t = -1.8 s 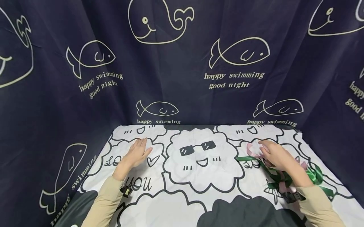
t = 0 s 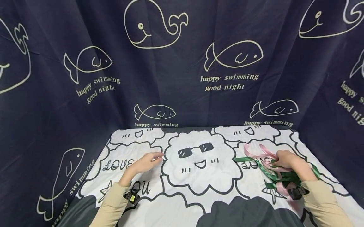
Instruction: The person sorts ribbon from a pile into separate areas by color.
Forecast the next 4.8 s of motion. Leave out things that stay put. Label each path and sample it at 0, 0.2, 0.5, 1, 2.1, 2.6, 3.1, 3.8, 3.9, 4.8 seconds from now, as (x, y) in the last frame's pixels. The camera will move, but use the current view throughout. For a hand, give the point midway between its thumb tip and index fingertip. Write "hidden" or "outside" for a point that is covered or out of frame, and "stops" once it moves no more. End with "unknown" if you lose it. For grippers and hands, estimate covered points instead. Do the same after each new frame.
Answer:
bright green ribbon: hidden (277, 166) (276, 159) (266, 153) (217, 125) (219, 126) (211, 134) (204, 137) (203, 138) (197, 143)
left hand: (166, 157) (170, 157) (175, 158) (187, 158) (221, 141) (204, 143) (178, 143) (159, 142) (157, 142) (145, 140)

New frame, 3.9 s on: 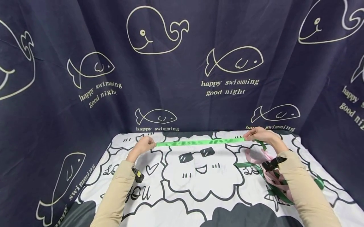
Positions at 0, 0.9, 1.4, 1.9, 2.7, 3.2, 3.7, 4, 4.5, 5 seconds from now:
bright green ribbon: (204, 142) (198, 147) stops
dark green ribbon: hidden hidden hidden hidden hidden hidden (258, 169) (260, 171) (261, 174) (250, 174)
left hand: (158, 146) (146, 144) (145, 143) (150, 141) (163, 145) (168, 149) (174, 152) (181, 155) (194, 164) (208, 158)
right hand: (249, 139) (254, 140) (258, 140) (261, 135) (254, 142) (250, 152) (251, 163) (256, 167) (249, 163) (230, 155)

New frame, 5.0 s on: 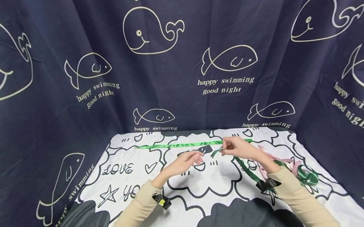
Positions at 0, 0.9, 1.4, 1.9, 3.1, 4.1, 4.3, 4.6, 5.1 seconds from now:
dark green ribbon: (246, 169) (237, 161) (220, 152) (204, 154) (194, 152) (195, 148) stops
left hand: (205, 156) (190, 157) (170, 153) (156, 150) (147, 150) (149, 152) stops
right hand: (227, 152) (218, 153) (230, 152) (237, 156) (240, 146) (249, 144) stops

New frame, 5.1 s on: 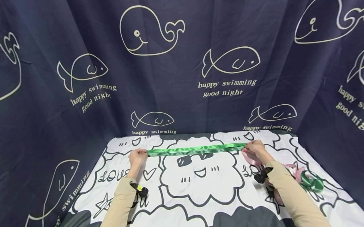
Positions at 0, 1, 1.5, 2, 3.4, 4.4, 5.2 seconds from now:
dark green ribbon: hidden hidden hidden (280, 170) hidden (264, 166) (234, 167)
left hand: (149, 154) (151, 151) (154, 154) (155, 159) (174, 169) (205, 165) (206, 162)
right hand: (250, 147) (254, 147) (256, 151) (260, 156) unknown

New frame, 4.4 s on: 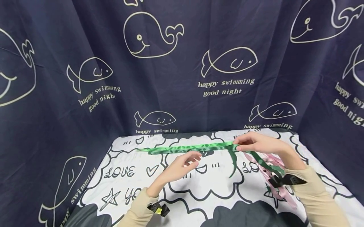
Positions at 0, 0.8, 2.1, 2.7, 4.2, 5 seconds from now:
dark green ribbon: (259, 160) (230, 161) (206, 153) (195, 156) (196, 150) (196, 150)
left hand: (204, 160) (205, 157) (160, 161) (149, 160) (148, 155) (146, 151)
right hand: (240, 151) (213, 158) (243, 152) (244, 154) (253, 150) (255, 146)

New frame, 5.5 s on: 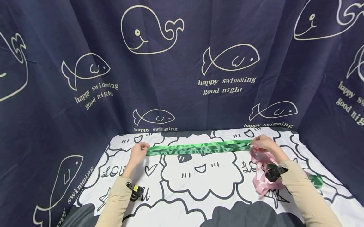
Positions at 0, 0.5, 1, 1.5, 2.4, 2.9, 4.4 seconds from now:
dark green ribbon: (316, 181) (316, 181) (316, 181) (280, 172) (283, 173) (269, 165) (227, 151)
left hand: (151, 147) (157, 149) (162, 151) (171, 155) (193, 162) (205, 158) (175, 154)
right hand: (255, 145) (256, 148) (264, 156) (278, 169) (265, 157) (242, 154) (238, 152)

